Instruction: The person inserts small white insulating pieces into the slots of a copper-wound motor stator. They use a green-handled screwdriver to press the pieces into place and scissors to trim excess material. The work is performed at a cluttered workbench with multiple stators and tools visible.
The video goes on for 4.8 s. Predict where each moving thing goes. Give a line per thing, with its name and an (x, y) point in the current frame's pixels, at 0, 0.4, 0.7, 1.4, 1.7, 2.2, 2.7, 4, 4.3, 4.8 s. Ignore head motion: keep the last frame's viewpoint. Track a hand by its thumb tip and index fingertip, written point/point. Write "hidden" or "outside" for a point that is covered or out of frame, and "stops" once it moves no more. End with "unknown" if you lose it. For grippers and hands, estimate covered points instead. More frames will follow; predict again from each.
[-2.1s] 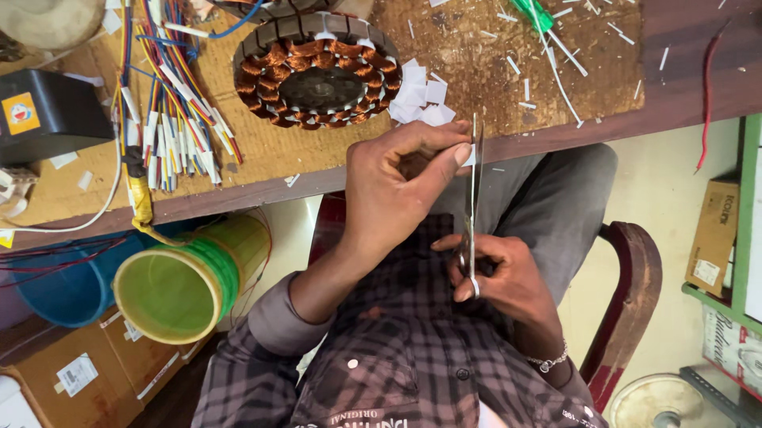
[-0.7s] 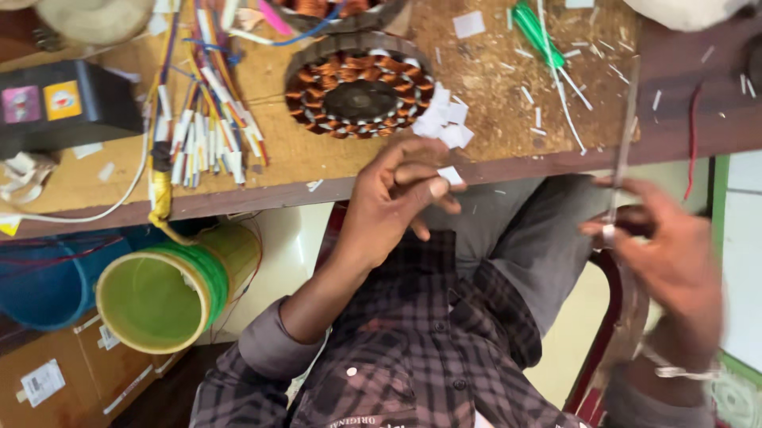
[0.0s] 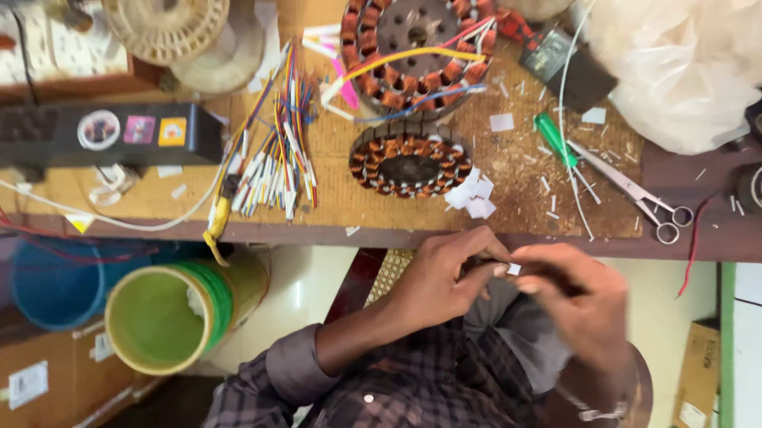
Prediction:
small white insulating piece: (513, 269) (514, 274) (511, 267) (552, 273) (570, 283) (543, 295) (517, 306) (413, 232) (418, 257) (443, 265)
left hand: (500, 267)/(502, 258) (503, 273)/(506, 269) (500, 265)/(502, 264) (538, 286)/(541, 263) (560, 289)/(569, 277) (535, 300)/(533, 286) (506, 313)/(503, 300) (397, 234)/(387, 220) (405, 278)/(402, 248) (428, 279)/(424, 258)
right hand: (529, 272)/(532, 250) (519, 281)/(525, 271) (520, 278)/(523, 268) (571, 274)/(565, 264) (577, 275)/(591, 267) (550, 272)/(567, 263) (509, 305)/(534, 307) (424, 243)/(428, 229) (434, 254)/(438, 251) (454, 268)/(459, 268)

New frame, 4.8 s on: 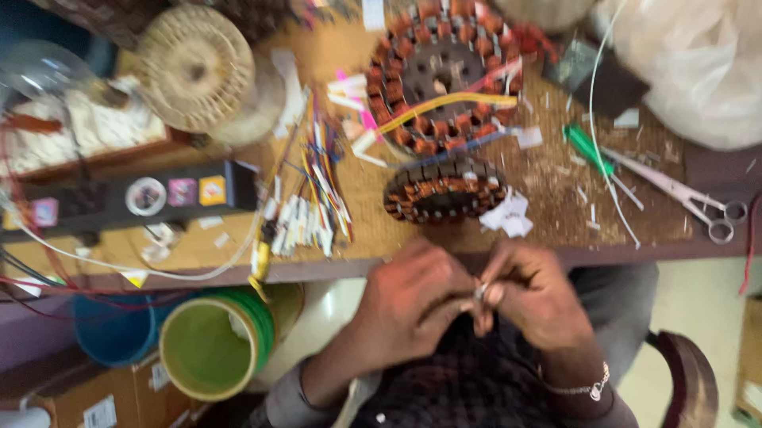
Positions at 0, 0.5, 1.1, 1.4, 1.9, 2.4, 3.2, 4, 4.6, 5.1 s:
copper-wound stator without leads: (445, 194) (446, 192) (470, 224) (474, 222) (470, 219) (469, 220) (478, 219) (490, 214) (489, 248) (471, 257)
small white insulating piece: (480, 289) (503, 178) (495, 241) (490, 235) (482, 232) (483, 230) (487, 233) (495, 224) (494, 263) (476, 278)
left hand: (468, 306)/(465, 289) (440, 220)/(410, 169) (471, 244)/(473, 204) (474, 240)/(490, 195) (470, 235)/(485, 198) (477, 246)/(475, 185) (479, 241)/(479, 200) (481, 237)/(472, 208) (480, 288)/(489, 236) (480, 288)/(460, 230)
right hand: (489, 288)/(493, 286) (513, 176)/(532, 176) (503, 232)/(518, 238) (500, 226)/(500, 230) (500, 236)/(499, 227) (500, 232)/(502, 225) (506, 228)/(505, 227) (501, 226)/(500, 225) (497, 266)/(525, 232) (485, 280)/(503, 241)

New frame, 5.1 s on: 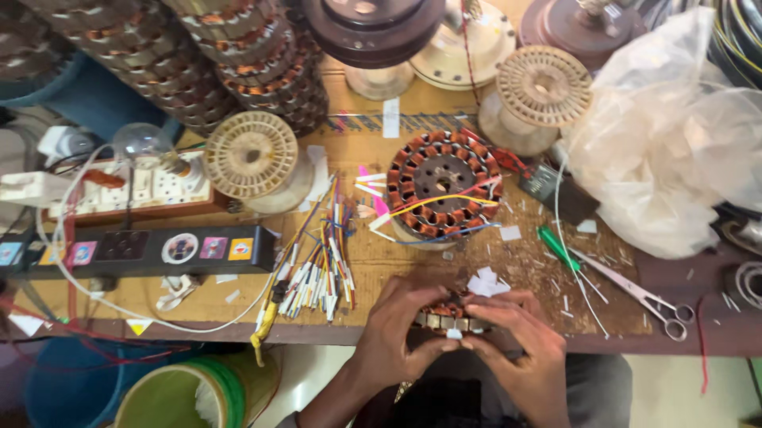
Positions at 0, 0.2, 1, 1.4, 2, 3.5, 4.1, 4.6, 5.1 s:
copper-wound stator without leads: (450, 320) (451, 323) (447, 316) (449, 309) (449, 314) (452, 303) (456, 307) (451, 310) (454, 290)
small white insulating piece: (454, 334) (455, 337) (452, 329) (455, 321) (458, 326) (463, 326) (465, 332) (462, 331) (470, 280)
left hand: (457, 345)/(440, 292) (453, 347)/(440, 300) (452, 338)/(443, 295) (456, 330)/(444, 289) (463, 329)/(442, 288) (471, 350)/(448, 312) (471, 345)/(449, 313) (469, 346)/(446, 316) (440, 307)/(441, 267)
right hand: (461, 338)/(474, 302) (462, 343)/(472, 303) (456, 337)/(461, 298) (463, 329)/(468, 290) (465, 329)/(467, 294) (461, 330)/(480, 314) (465, 336)/(481, 316) (457, 336)/(474, 315) (465, 305)/(485, 273)

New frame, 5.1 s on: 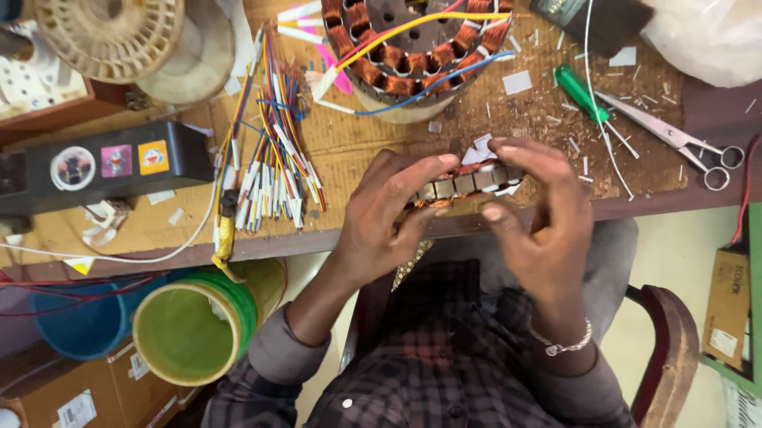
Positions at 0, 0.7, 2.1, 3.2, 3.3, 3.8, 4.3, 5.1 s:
copper-wound stator without leads: (462, 184) (459, 174) (456, 180) (468, 171) (462, 168) (455, 179) (455, 179) (439, 171)
small white insulating piece: (486, 168) (492, 161) (486, 159) (485, 155) (481, 151) (483, 158) (475, 160) (464, 152)
left hand: (443, 206)/(444, 155) (444, 191)/(455, 179) (462, 215)/(447, 162) (468, 188)/(467, 148) (461, 188)/(467, 142) (460, 206)/(466, 153) (451, 191)/(453, 154) (447, 189)/(422, 150)
right hand: (478, 203)/(509, 156) (472, 200)/(536, 163) (466, 200)/(494, 168) (470, 191)/(491, 158) (470, 192)/(491, 159) (469, 190)/(487, 162) (468, 192)/(482, 165) (464, 192)/(477, 163)

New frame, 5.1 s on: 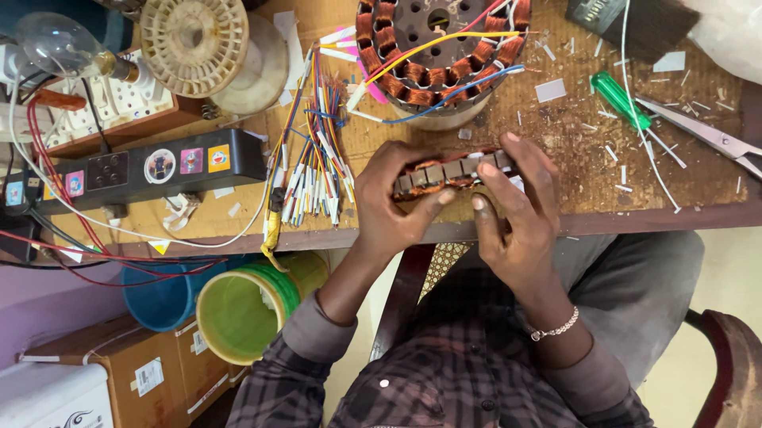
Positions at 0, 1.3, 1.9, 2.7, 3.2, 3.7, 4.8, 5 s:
copper-wound stator without leads: (452, 174) (472, 180) (474, 179) (459, 167) (458, 151) (451, 136) stops
small white insulating piece: (475, 156) (499, 161) hidden hidden hidden hidden hidden hidden
small white insulating piece: hidden hidden hidden hidden hidden hidden (532, 238) (510, 227)
left hand: (458, 191)/(435, 154) (471, 195)/(474, 145) (477, 192)/(489, 149) (459, 191)/(418, 130) (447, 173)/(380, 102) (419, 185)/(345, 161) (518, 233)/(531, 227) (504, 232)/(508, 213)
right hand: (478, 194)/(486, 165) (501, 194)/(502, 181) (497, 180)/(506, 177) (648, 184)/(633, 169) (626, 203)/(614, 189) (718, 219)/(714, 200) outside outside

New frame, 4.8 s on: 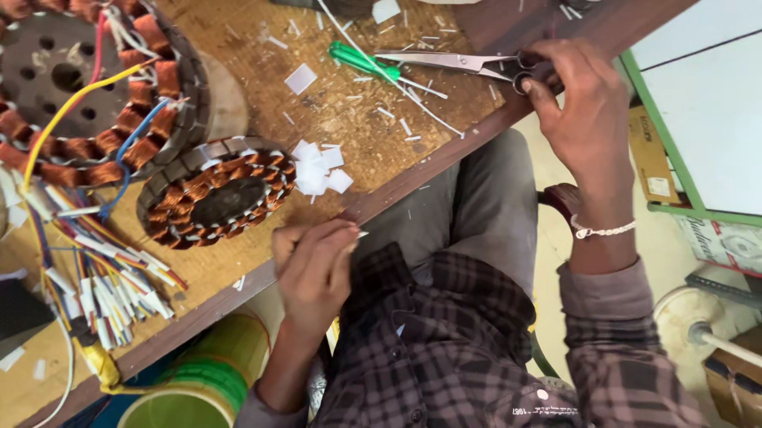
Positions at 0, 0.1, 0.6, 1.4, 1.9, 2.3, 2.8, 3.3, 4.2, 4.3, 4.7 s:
steel scissors: (470, 63) (470, 64) (493, 65) (492, 71) (519, 198) (436, 227) (431, 222) (452, 220) (463, 189) (442, 214) (401, 243)
small white insulating piece: (361, 234) (336, 235) (365, 256) (391, 250) (432, 189) (413, 183) (405, 183) (400, 179) (405, 226) (395, 214) (380, 206)
short red wire: hidden hidden (563, 53) hidden hidden hidden hidden outside hidden hidden hidden
left hand: (350, 235)/(350, 227) (337, 241)/(323, 225) (357, 256)/(360, 241) (380, 251)/(381, 231) (418, 187)/(420, 179) (402, 177)/(405, 174) (396, 176)/(399, 177) (389, 169)/(393, 170) (392, 223)/(396, 214) (384, 214)/(387, 206) (371, 202)/(371, 202)
right hand: (529, 83)/(537, 58) (526, 92)/(532, 58) (583, 89)/(622, 46) (518, 126)/(538, 85) (480, 263)/(466, 226) (446, 308)/(423, 264) (445, 302)/(425, 263) (449, 289)/(437, 262) (426, 269)/(415, 220) (420, 297)/(407, 240) (416, 334)/(391, 289)

